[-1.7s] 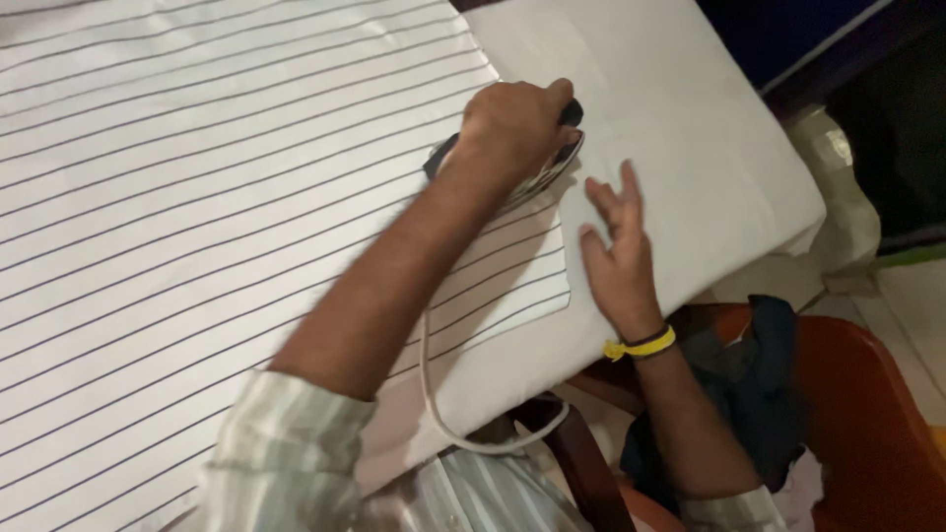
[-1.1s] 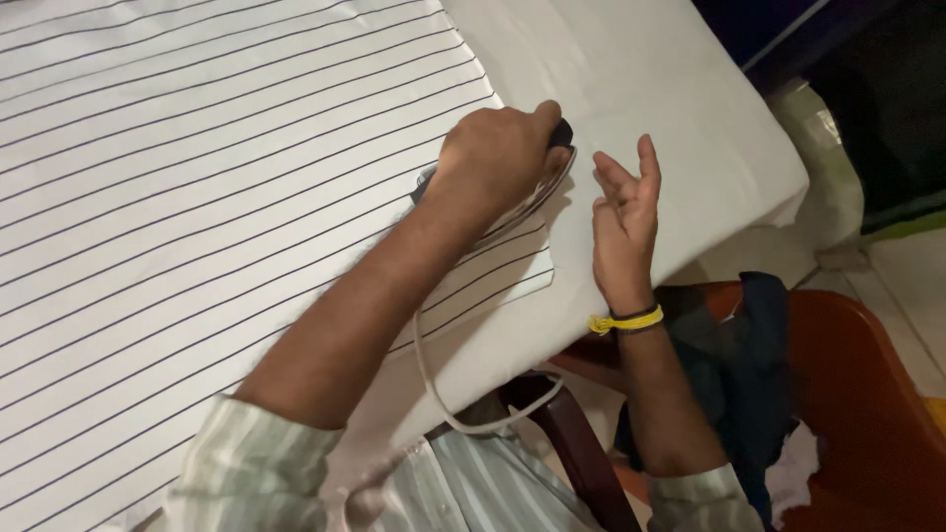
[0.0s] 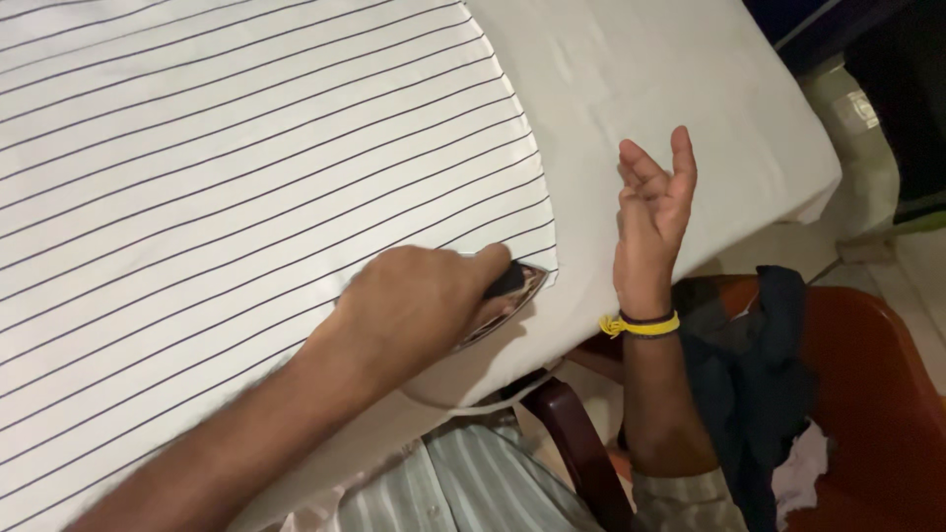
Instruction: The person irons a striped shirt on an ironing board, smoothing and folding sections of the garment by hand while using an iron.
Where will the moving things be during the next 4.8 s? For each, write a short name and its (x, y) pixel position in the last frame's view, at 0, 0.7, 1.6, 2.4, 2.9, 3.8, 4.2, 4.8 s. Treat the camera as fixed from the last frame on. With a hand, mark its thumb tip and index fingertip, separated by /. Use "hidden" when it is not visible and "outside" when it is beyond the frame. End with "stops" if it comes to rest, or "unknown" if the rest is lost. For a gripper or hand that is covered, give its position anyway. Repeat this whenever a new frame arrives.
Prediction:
black and chrome iron: (458, 307) (393, 346) (360, 335) (511, 191) (527, 301) (356, 304) (398, 244) outside
left hand: (510, 310)/(485, 276) (436, 347)/(413, 317) (402, 343)/(370, 316) (319, 347)/(294, 290) outside outside outside outside
right hand: (627, 196)/(680, 133) (663, 188)/(697, 141) (667, 192)/(687, 157) (486, 218)/(562, 139) (585, 317)/(572, 260) (413, 311)/(386, 257) (448, 241)/(429, 190) outside

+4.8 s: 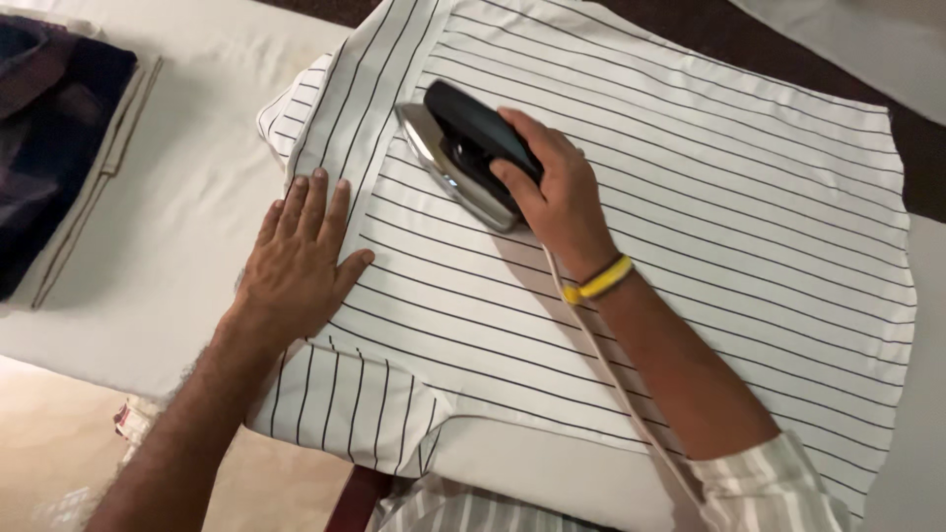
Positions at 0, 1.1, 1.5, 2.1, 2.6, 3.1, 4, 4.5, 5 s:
black and chrome iron: (470, 152) (554, 82) (666, 158) (851, 194) (917, 226) (873, 238) (861, 177) outside (805, 358)
left hand: (370, 252)/(339, 183) (425, 186)/(401, 120) (479, 166)/(445, 122) (637, 200)/(624, 133) (704, 219)/(715, 164) (697, 218)/(701, 151) (695, 221)/(710, 164) (697, 216)/(703, 160) (688, 256)/(698, 200)
right hand: (490, 164)/(501, 109) (581, 88)/(588, 38) (708, 172)/(714, 124) (880, 211)/(907, 173) outside (925, 250)/outside (897, 194)/(926, 157) outside (851, 378)/(883, 344)

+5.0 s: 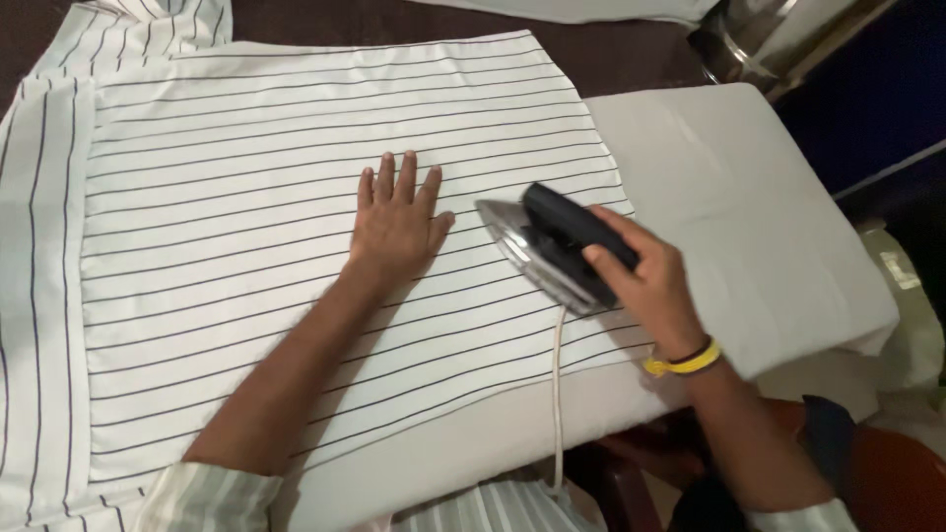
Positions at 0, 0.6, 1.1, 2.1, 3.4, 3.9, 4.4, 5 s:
black and chrome iron: (557, 248) (622, 201) (522, 279) (585, 198) (514, 313) (143, 385) outside (568, 311)
left hand: (448, 213)/(431, 163) (572, 356)/(568, 285) outside/(692, 522) (192, 349)/(160, 285) (42, 412)/outside (27, 526)/outside outside (150, 441)/(82, 431)
right hand: (589, 246)/(595, 208) (651, 209)/(660, 169) (566, 294)/(549, 249) (624, 198)/(604, 156) (565, 309)/(542, 262) (208, 358)/(149, 312) outside (611, 317)/(609, 264)

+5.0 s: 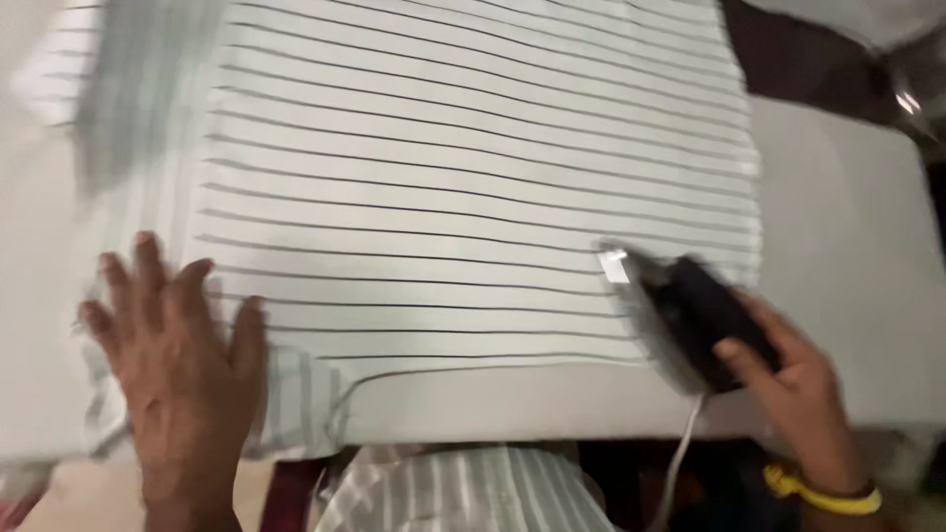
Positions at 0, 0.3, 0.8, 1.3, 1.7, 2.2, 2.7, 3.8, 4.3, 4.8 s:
black and chrome iron: (687, 322) (879, 317) (903, 297) (934, 242) (943, 233) outside stops
white shirt with thin dark stripes: (429, 163) (429, 163) (429, 163) (429, 163) (429, 163) (429, 163) (480, 159) (467, 156) (469, 64) (497, 79)
left hand: (255, 302)/(196, 270) (358, 312)/(304, 242) (299, 303)/(242, 242) (274, 307)/(248, 235) (290, 305)/(258, 240) (214, 329)/(117, 289) (46, 424)/outside (3, 299)/outside outside (108, 59)/(58, 43)
right hand: (721, 343)/(736, 291) (905, 325)/(926, 300) (937, 273)/(942, 270) (894, 278)/outside (862, 267)/(924, 256) (799, 333)/(815, 324) (719, 380)/(728, 340) (763, 276)/(756, 267) (730, 130)/(761, 110) (745, 211)/(759, 187)

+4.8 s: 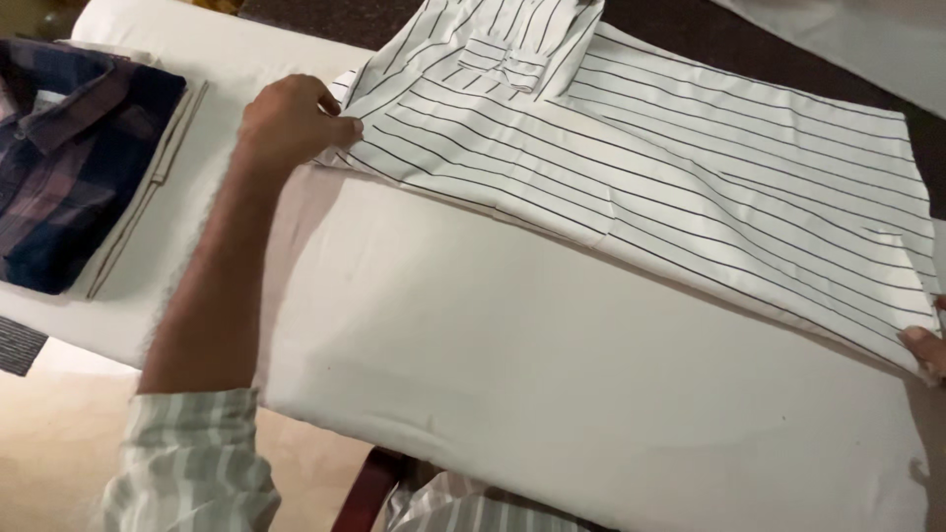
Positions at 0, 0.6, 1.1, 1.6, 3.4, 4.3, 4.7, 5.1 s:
white shirt with thin dark stripes: (628, 170) (613, 169) (616, 170) (613, 166) (576, 174) (592, 173) (575, 164) (584, 164)
left hand: (355, 132)/(330, 120) (327, 163)/(320, 147) (261, 136)/(285, 153) (294, 142)/(244, 102) unknown
right hand: (902, 337)/(925, 314) (891, 341)/(923, 317) (903, 339)/(930, 321) (891, 341)/(927, 313) (920, 376)/outside outside (883, 283)/(901, 262) (872, 255)/(888, 248)

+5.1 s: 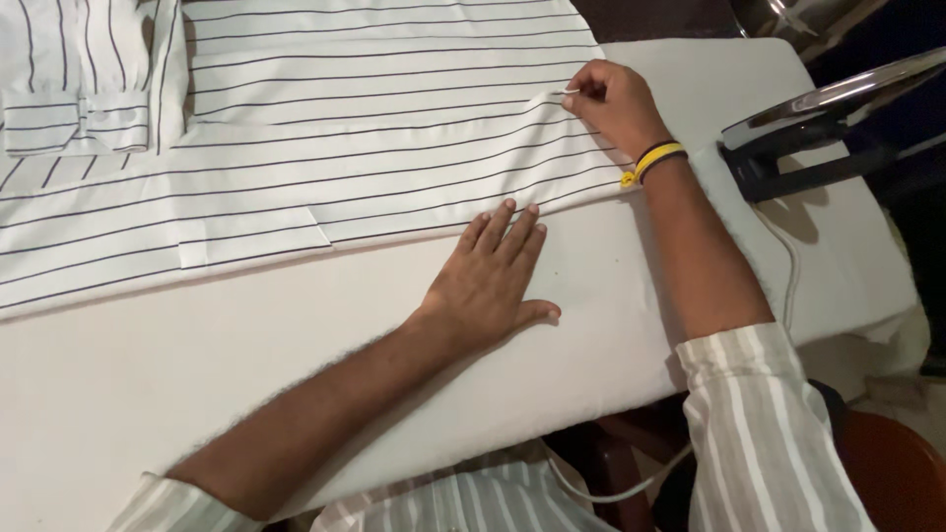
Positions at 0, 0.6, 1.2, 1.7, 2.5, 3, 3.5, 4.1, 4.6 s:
black and chrome iron: (828, 130) (828, 130) (828, 130) (828, 130) (828, 130) (828, 130) (846, 118) (744, 53) (755, 137)
white shirt with thin dark stripes: (273, 126) (292, 133) (280, 128) (286, 133) (300, 131) stops
left hand: (560, 318)/(537, 224) (494, 221)/(464, 157) (360, 122)/(340, 118) (372, 130)/(378, 90) (11, 285)/outside outside (266, 280)/(223, 226) (528, 251)/(508, 182) (529, 251)/(513, 184)
right hand: (567, 103)/(575, 91) (634, 183)/(649, 181) (630, 179)/(652, 200) (646, 173)/(654, 158) (526, 176)/(549, 119) (613, 193)/(619, 169) (790, 193)/(843, 202) (746, 133)/(838, 87) (794, 120)/(811, 91)

